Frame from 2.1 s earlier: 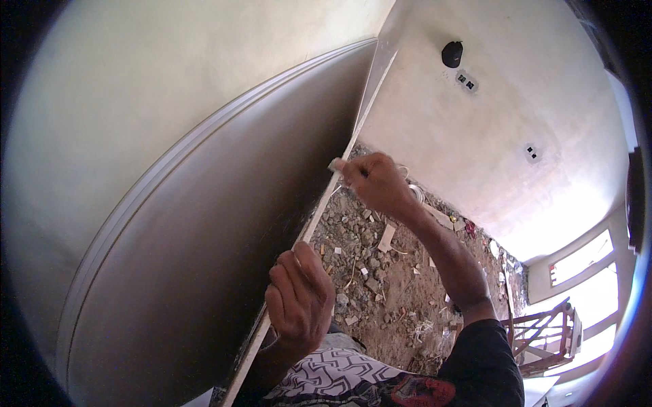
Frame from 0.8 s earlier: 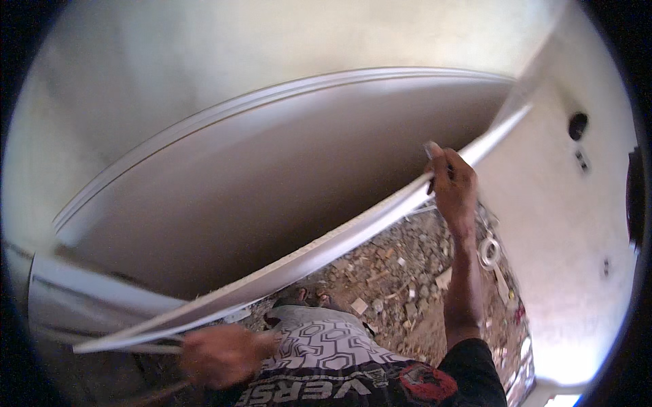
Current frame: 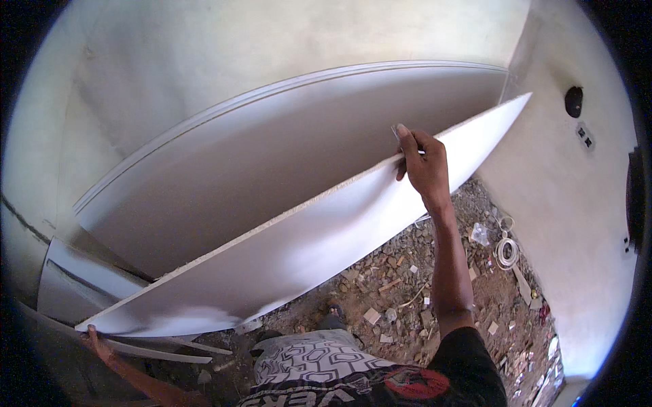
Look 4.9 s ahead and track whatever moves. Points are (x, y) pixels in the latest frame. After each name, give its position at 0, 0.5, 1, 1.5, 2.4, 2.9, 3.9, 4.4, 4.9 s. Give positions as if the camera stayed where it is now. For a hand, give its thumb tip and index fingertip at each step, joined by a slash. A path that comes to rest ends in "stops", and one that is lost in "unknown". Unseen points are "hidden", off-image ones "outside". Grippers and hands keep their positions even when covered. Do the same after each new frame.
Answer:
large white drywall sheet: (321, 239) (284, 253) (281, 253) (279, 243) (247, 265) (242, 267) (220, 284) (215, 281) (208, 285)
red utility knife: (407, 144) (413, 189) (385, 153) (351, 155) (328, 181) (314, 183) (226, 235) (178, 264) (130, 290)
left hand: (88, 324)/(82, 324) (103, 314)/(91, 302) (107, 310)/(97, 304) (112, 315)/(98, 306) (123, 319)/(112, 313) (127, 321)/(119, 314) (127, 328)/(125, 318) (123, 327)/(123, 318) (119, 321)/(117, 312)
right hand: (402, 129)/(398, 152) (410, 122)/(403, 138) (375, 145)/(388, 167) (338, 151)/(356, 173) (320, 164)/(340, 192) (302, 175)/(326, 204) (217, 226)/(236, 265) (171, 254)/(191, 289) (122, 278)/(140, 308)

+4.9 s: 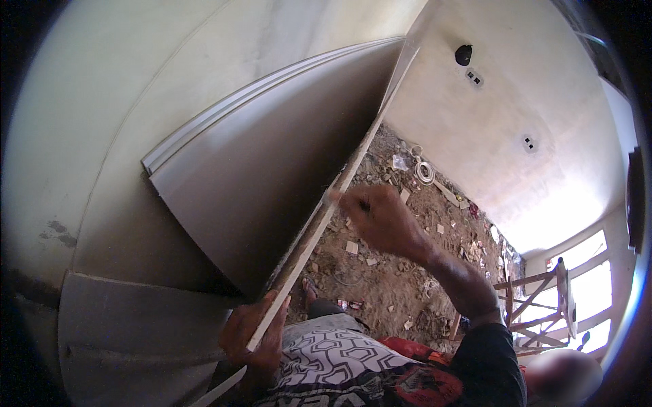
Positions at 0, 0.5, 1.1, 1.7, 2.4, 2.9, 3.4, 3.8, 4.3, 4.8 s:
large white drywall sheet: (334, 200) (327, 208) (334, 201) (350, 185) (348, 180) (364, 156) (386, 128) stops
red utility knife: (344, 199) (350, 230) (326, 338) (365, 243) (386, 163) (402, 215) (409, 242) (412, 256) (472, 242) (528, 240)
left hand: (282, 302)/(269, 296) (286, 304)/(273, 293) (282, 323)/(271, 313) (283, 312)/(264, 311) (267, 311)/(250, 316) (207, 291)/(178, 288) (345, 161)/(335, 152) (414, 193)/(407, 185) (440, 168)/(438, 168) (445, 195)/(442, 196)
right hand: (339, 188)/(357, 213) (347, 261)/(327, 232) (300, 355)/(267, 330) (351, 246)/(330, 219) (385, 148)/(378, 130) (364, 254)/(366, 254) (380, 272)/(381, 272) (403, 260)/(408, 262) (467, 253)/(466, 256) (528, 247)/(527, 247)

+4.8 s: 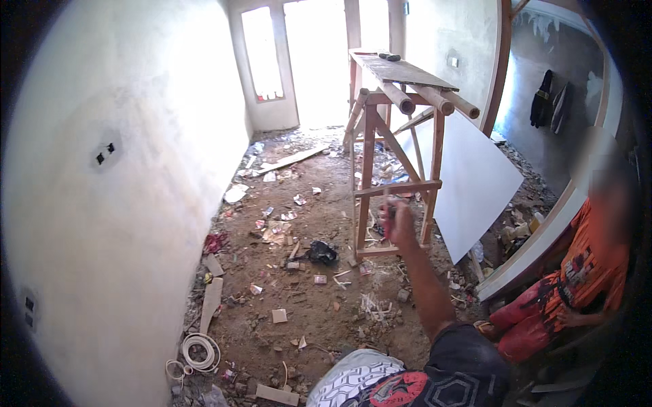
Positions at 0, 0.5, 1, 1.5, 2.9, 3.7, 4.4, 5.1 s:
red utility knife: (388, 216) (373, 83) (343, 58) (343, 58) hidden hidden hidden hidden
left hand: (279, 387)/(281, 388) (275, 264)/(277, 267) (303, 167)/(304, 169) (330, 135)/(331, 136) (343, 315)/(342, 316) outside outside unknown
right hand: (386, 203)/(383, 205) (378, 81)/(378, 77) (391, 66)/(400, 63) (375, 79)/(386, 79) (236, 335)/(236, 334) outside unknown

